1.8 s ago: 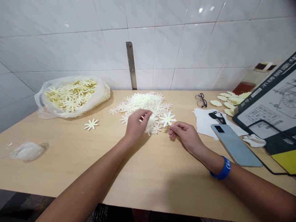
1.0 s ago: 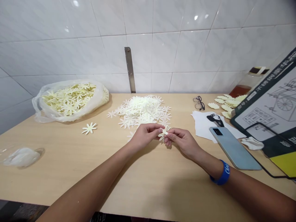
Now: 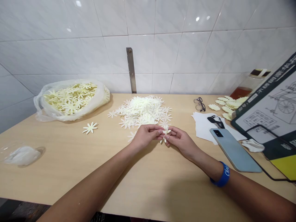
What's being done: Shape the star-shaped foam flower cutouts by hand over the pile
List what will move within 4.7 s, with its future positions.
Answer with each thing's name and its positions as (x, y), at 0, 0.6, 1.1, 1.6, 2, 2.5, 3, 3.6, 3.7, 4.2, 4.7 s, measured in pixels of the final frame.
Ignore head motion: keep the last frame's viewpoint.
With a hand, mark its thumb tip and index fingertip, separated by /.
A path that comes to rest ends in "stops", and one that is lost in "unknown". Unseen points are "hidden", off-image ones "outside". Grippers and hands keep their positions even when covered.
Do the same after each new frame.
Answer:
pale yellow stack of flower cutouts: (165, 133) (164, 132) (166, 134) (167, 130) (174, 124) (168, 129) (173, 126) stops
left hand: (166, 132)/(165, 131) (162, 132)/(162, 134) (164, 131)/(164, 134) (157, 124)/(154, 126) (150, 123)/(149, 123) (162, 129)/(161, 132) (157, 124)/(153, 128) (158, 128)/(157, 127) (158, 128)/(157, 129) (155, 123)/(158, 127) (152, 122)/(153, 125)
right hand: (164, 136)/(166, 133) (165, 136)/(164, 133) (166, 134)/(166, 136) (170, 129)/(171, 133) (177, 124)/(177, 128) (172, 128)/(171, 132) (177, 126)/(178, 127) (175, 126)/(176, 129) stops

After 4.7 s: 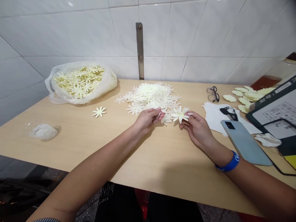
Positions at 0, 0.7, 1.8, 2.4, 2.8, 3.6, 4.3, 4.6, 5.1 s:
pale yellow stack of flower cutouts: (180, 115) (180, 117) (175, 122) (163, 119) (162, 116) (163, 117) (151, 110) (163, 116) (166, 120)
thin white flower cutout: (164, 115) (156, 109) hidden hidden hidden hidden hidden hidden hidden
thin white flower cutout: hidden hidden hidden (180, 117) (174, 119) (172, 119) (171, 117) hidden hidden
left hand: (160, 110)/(161, 113) (155, 102)/(151, 117) (175, 120)/(170, 122) (173, 119)/(166, 120) (172, 116)/(171, 117) (172, 116)/(169, 126) (157, 104)/(157, 104) (172, 111)/(172, 113) (176, 115)/(171, 119)
right hand: (184, 116)/(185, 119) (183, 117)/(184, 119) (178, 119)/(177, 120) (185, 114)/(184, 118) (180, 118)/(179, 119) (177, 119)/(176, 125) (185, 116)/(186, 106) (184, 116)/(180, 113) (182, 119)/(177, 118)

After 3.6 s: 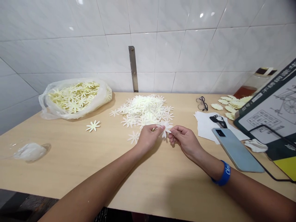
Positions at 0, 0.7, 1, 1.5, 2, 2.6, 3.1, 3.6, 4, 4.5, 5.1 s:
pale yellow stack of flower cutouts: (156, 128) (145, 121) (156, 127) (159, 131) (162, 130) (165, 130) (170, 130) (169, 128) (168, 129) (169, 126) (170, 125)
left hand: (165, 127)/(163, 136) (150, 115)/(151, 115) (164, 122)/(165, 123) (168, 125)/(165, 129) (167, 124)/(166, 125) (167, 129)/(169, 128) (167, 132)/(171, 130) (166, 127)/(169, 127) (168, 130)/(165, 133) (159, 122)/(156, 126) (156, 121)/(155, 118)
right hand: (170, 129)/(170, 135) (177, 126)/(178, 115) (176, 126)/(173, 122) (175, 129)/(170, 128) (166, 133)/(165, 134) (171, 131)/(171, 135) (172, 132)/(171, 135) (174, 130)/(172, 133) (172, 130)/(168, 128) (175, 126)/(174, 128) (175, 126)/(175, 127)

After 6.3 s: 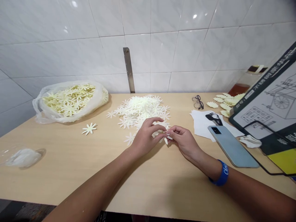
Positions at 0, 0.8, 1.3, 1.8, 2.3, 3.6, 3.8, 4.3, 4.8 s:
pale yellow stack of flower cutouts: (166, 136) (164, 128) (164, 129) (164, 132) (163, 132) (169, 123) (172, 120) (161, 138) (161, 139)
left hand: (165, 134)/(166, 134) (152, 123)/(149, 126) (152, 126)/(153, 129) (163, 129)/(163, 130) (162, 128)/(161, 131) (156, 122)/(156, 126) (157, 124)/(155, 126) (160, 129)/(157, 129) (149, 121)/(150, 123)
right hand: (166, 131)/(168, 136) (168, 128)/(168, 130) (168, 129)/(169, 131) (166, 131)/(167, 133) (166, 132)/(167, 134) (174, 124)/(174, 125) (177, 122)/(177, 123) (169, 136)/(164, 138) (168, 133)/(164, 135)

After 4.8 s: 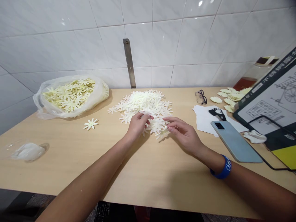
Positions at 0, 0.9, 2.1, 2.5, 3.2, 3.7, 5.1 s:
pale yellow stack of flower cutouts: (163, 134) (169, 128) (168, 120) (168, 122) (167, 126) (166, 126) (169, 120)
left hand: (151, 116)/(151, 118) (166, 125)/(164, 117) (152, 115)/(148, 112) (154, 118)/(158, 117) (164, 123)/(165, 124) (164, 122)/(165, 123) (151, 115)/(149, 115)
right hand: (170, 128)/(166, 130) (170, 124)/(170, 128) (174, 120)/(173, 124) (172, 122)/(173, 125) (170, 125)/(170, 127) (169, 126)/(169, 129) (175, 120)/(174, 122)

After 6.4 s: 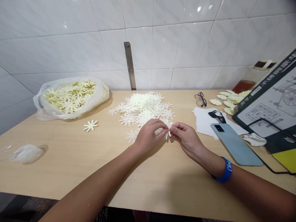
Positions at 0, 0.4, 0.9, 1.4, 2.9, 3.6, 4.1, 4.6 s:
pale yellow stack of flower cutouts: (168, 131) (167, 128) (166, 125) (167, 125) (167, 129) (166, 127) stops
left hand: (167, 130)/(168, 132) (165, 128)/(167, 130) (157, 122)/(158, 124) (152, 118)/(151, 120) (166, 129)/(168, 129) (163, 128)/(166, 134) (154, 119)/(153, 123) (149, 117)/(147, 114)

